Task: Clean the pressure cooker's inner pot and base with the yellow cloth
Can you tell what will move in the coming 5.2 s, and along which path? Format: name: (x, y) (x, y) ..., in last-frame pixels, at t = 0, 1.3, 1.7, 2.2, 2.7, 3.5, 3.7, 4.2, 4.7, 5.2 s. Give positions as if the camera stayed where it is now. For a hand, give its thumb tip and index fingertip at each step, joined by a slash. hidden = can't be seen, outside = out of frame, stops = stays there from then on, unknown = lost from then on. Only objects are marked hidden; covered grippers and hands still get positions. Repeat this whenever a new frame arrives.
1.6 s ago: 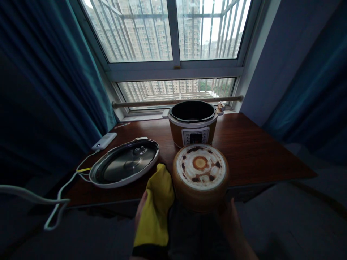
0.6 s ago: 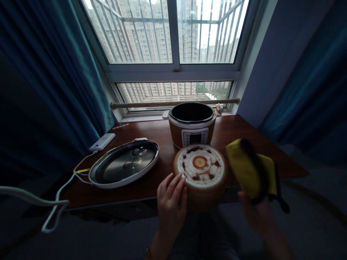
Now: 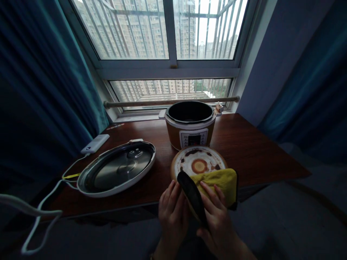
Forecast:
yellow cloth with dark edging: (210, 188) (200, 145) (207, 171) (215, 196) (213, 195) (208, 194) (200, 196) (188, 182) (189, 183) (199, 199)
inner pot with stained bottom: (199, 170) (201, 181) (199, 181) (200, 179) (201, 179) (200, 179) (200, 179) (203, 180) (203, 181) (201, 178)
left hand: (184, 203)/(187, 189) (184, 201)/(188, 187) (184, 201)/(188, 187) (184, 203)/(188, 188) (183, 201)/(188, 188) (187, 210)/(183, 205) (175, 199)/(175, 199) (179, 167)/(178, 159) (190, 194)/(193, 180) (226, 216)/(230, 201)
right hand: (194, 237)/(189, 196) (206, 139)/(202, 150) (214, 182)/(202, 176) (210, 231)/(203, 216) unknown

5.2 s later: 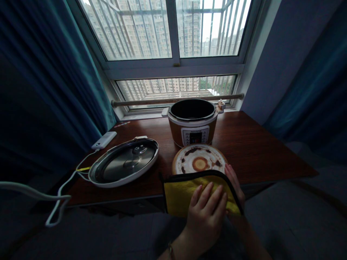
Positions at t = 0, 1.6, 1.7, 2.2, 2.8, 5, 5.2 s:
yellow cloth with dark edging: (198, 192) (170, 159) (179, 161) (193, 183) (182, 215) (171, 168) (177, 183)
left hand: (223, 208)/(228, 195) (172, 160)/(179, 156) (178, 164)/(182, 157) (204, 199)/(207, 187) (210, 223)/(214, 218) (169, 167)/(174, 163) unknown

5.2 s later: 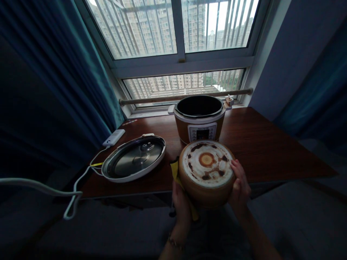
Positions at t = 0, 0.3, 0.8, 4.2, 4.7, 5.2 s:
yellow cloth with dark edging: (185, 179) (197, 208) (215, 192) (220, 145) (240, 168) (245, 186)
right hand: (238, 181)/(231, 166) (237, 180)/(232, 164) (214, 224)/(205, 208) (225, 142)/(221, 142) (227, 151)/(225, 157) (231, 162)/(229, 161)

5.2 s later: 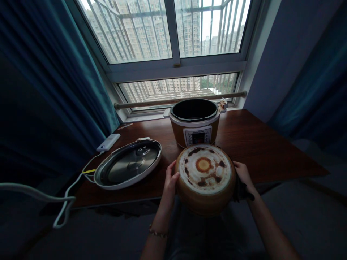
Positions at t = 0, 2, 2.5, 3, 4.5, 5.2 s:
yellow cloth with dark edging: (241, 189) hidden (283, 204) (274, 204) (253, 197) hidden
inner pot with stained bottom: (205, 178) (210, 183) (230, 192) (249, 166) (228, 175) hidden
left hand: (178, 172)/(176, 162) (182, 185)/(177, 172) (186, 200)/(185, 185) (182, 192)/(185, 181) (197, 198)/(194, 183) (192, 180)/(194, 186)

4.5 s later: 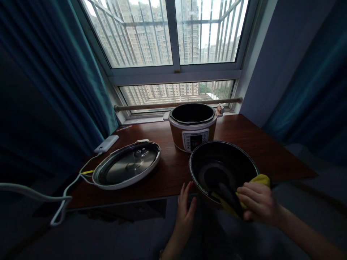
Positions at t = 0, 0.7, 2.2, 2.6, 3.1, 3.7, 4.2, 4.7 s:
yellow cloth with dark edging: (245, 195) hidden hidden (274, 139) (271, 138) (280, 85) (220, 114) (220, 116)
inner pot with stained bottom: (223, 175) hidden (260, 152) (258, 153) (255, 153) (249, 150) stops
left hand: (193, 197)/(191, 184) (189, 179)/(191, 186) (237, 167)/(237, 158) (237, 167)/(236, 158) (236, 168)/(236, 159) (161, 108)/(164, 109) (166, 112)/(165, 118) (164, 119)/(160, 127)

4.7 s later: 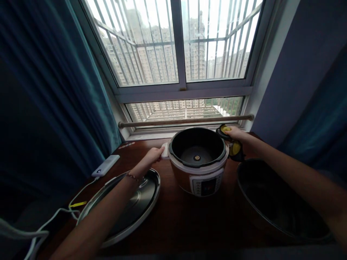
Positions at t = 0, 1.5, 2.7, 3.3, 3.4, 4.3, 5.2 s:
yellow cloth with dark edging: (231, 142) hidden (227, 161) (221, 120) (206, 130) (224, 163) (224, 182)
gold and white pressure cooker base: (198, 161) (200, 177) (199, 176) (200, 175) (200, 175) (199, 177) hidden
left hand: (167, 146)/(162, 157) (185, 195)/(185, 176) (191, 198)/(191, 182) stops

